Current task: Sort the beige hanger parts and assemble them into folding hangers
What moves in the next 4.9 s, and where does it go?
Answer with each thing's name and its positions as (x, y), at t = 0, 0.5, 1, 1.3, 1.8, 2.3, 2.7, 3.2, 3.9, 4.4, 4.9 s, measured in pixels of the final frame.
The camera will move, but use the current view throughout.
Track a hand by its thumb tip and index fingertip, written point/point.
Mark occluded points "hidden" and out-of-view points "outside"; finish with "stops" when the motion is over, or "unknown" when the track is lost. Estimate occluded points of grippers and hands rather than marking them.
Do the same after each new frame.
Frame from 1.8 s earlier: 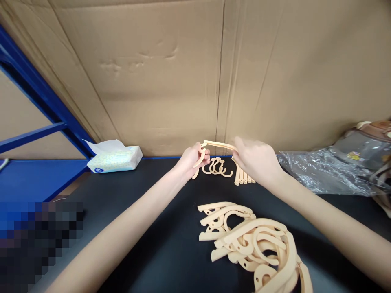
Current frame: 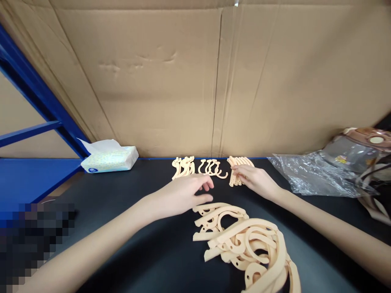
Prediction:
beige folding hanger: (229, 220) (230, 218) (249, 219) (255, 195) (264, 181) (251, 169) (213, 157) (217, 170) (209, 164) (242, 144) (249, 168)
beige hanger clip: hidden hidden hidden (213, 182) (214, 152) (177, 167) hidden hidden hidden hidden hidden
beige hanger arm: hidden hidden hidden hidden hidden hidden (234, 150) (236, 159) (256, 168) (257, 172) hidden
beige hanger hook: hidden hidden hidden hidden hidden hidden hidden hidden hidden (215, 153) (226, 165)
left hand: (209, 198)/(211, 192) (204, 214)/(202, 205) (237, 224)/(223, 212) (230, 166)/(233, 175) (213, 144)/(212, 161) (185, 152)/(183, 152) (220, 163)/(220, 164) (222, 177)/(224, 175) (217, 140)/(216, 158) (218, 141)/(219, 150) (225, 158)/(221, 166)
right hand: (241, 174)/(233, 176) (230, 221)/(228, 207) (250, 207)/(251, 210) (250, 178)/(244, 173) (235, 153)/(235, 164) (250, 138)/(252, 138) (240, 153)/(246, 139) (238, 154)/(235, 163) (252, 157)/(253, 161) (245, 143)/(242, 143) (239, 156)/(243, 166)

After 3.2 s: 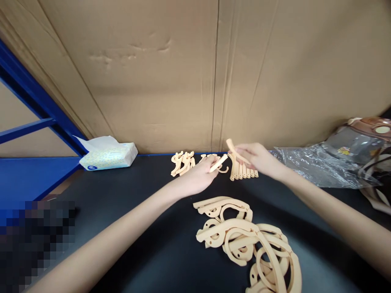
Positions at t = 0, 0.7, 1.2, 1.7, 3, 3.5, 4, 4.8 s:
beige folding hanger: (217, 164) (208, 158) (243, 137) (250, 161) (238, 156) (275, 142) (249, 163) hidden
beige hanger arm: (236, 153) (256, 162) (258, 165) hidden hidden hidden hidden hidden
beige hanger hook: hidden hidden (214, 147) (226, 159) hidden (201, 163) stops
beige hanger clip: hidden hidden hidden hidden (224, 159) (182, 149) (181, 157) hidden
left hand: (222, 172)/(224, 169) (217, 134)/(216, 152) (218, 134)/(219, 144) (225, 152)/(221, 160) (230, 150)/(230, 161) (187, 142)/(187, 149) (190, 155)/(186, 153) (217, 246)/(205, 237)
right hand: (238, 148)/(235, 157) (253, 151)/(253, 154) (245, 136)/(242, 136) (239, 149)/(243, 160) (236, 154)/(233, 160) (264, 128)/(265, 131) (247, 168)/(241, 169) (237, 235)/(234, 227)

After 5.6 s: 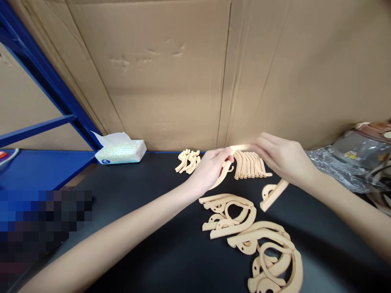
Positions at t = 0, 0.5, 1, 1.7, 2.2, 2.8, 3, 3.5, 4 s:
beige folding hanger: (266, 161) (278, 179) (284, 167) (214, 141) (216, 150) (207, 156) (206, 160) (219, 163) (241, 143)
beige hanger clip: (222, 174) (223, 168) (194, 150) hidden hidden hidden hidden hidden hidden
beige hanger arm: hidden hidden hidden (235, 139) (236, 150) (259, 162) (260, 163) hidden hidden
left hand: (233, 149)/(231, 166) (228, 147)/(228, 162) (199, 144)/(194, 153) (220, 141)/(221, 139) (226, 151)/(230, 158) (216, 142)/(214, 155) (219, 144)/(214, 156) (213, 148)/(215, 153) (224, 144)/(222, 156)
right hand: (252, 148)/(249, 149) (246, 156)/(234, 154) (249, 134)/(245, 140) (244, 148)/(247, 140) (239, 152)/(235, 152) (253, 154)/(255, 150) (249, 156)/(251, 152) (234, 147)/(233, 156) (243, 144)/(241, 140)

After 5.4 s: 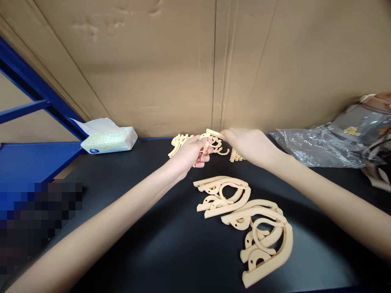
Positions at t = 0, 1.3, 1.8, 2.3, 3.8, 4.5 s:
beige folding hanger: (223, 137) (254, 145) (255, 144) (256, 144) hidden hidden
beige folding hanger: (229, 195) (229, 195) (229, 195) (229, 195) (260, 172) hidden
beige hanger clip: hidden hidden hidden hidden (213, 163) (190, 134)
right hand: (232, 139)/(226, 141) (257, 146)/(248, 145) (256, 146)/(249, 146) (243, 175)/(236, 170) (236, 140)/(230, 140) unknown

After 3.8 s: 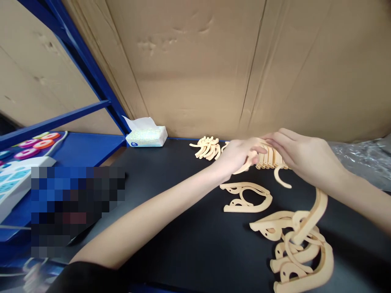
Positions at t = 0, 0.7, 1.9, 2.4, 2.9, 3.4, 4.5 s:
beige folding hanger: (299, 179) hidden (317, 164) (276, 150) (246, 139) (235, 145) (247, 150)
beige hanger clip: (245, 165) (222, 135) (198, 144) (194, 145) hidden hidden hidden
beige hanger arm: hidden hidden hidden hidden (277, 124) (260, 134) (285, 145)
left hand: (258, 140)/(266, 154) (225, 129)/(228, 136) (202, 144)/(197, 136) (197, 144)/(196, 143) unknown

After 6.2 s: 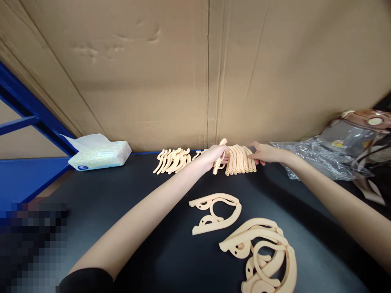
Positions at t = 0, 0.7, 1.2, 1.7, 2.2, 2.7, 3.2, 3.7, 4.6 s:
beige folding hanger: (219, 156) (226, 137) (244, 151) (248, 145) (232, 133) (234, 153) (250, 144) (251, 159) hidden
beige hanger hook: hidden (209, 142) (220, 154) (212, 155) hidden hidden hidden hidden hidden
beige hanger clip: hidden hidden hidden (265, 192) (204, 153) (217, 154) (163, 156) (160, 162) hidden
beige folding hanger: (218, 212) (218, 212) (218, 212) (218, 212) (218, 212) (218, 212) (218, 212) (218, 212) (228, 172)
left hand: (232, 147)/(233, 151) (217, 128)/(212, 137) (219, 141)/(218, 152) (219, 152)/(213, 154) (212, 142)/(215, 148) (218, 146)/(221, 156) (170, 153)/(166, 154) (199, 187)/(195, 181) (207, 147)/(201, 158)
right hand: (249, 158)/(247, 147) (223, 136)/(220, 140) (238, 142)/(233, 144) (244, 130)/(244, 133) (242, 135)/(242, 131) (231, 144)/(229, 153) (256, 150)/(252, 149) (256, 161)/(249, 160) (223, 154)/(220, 152)

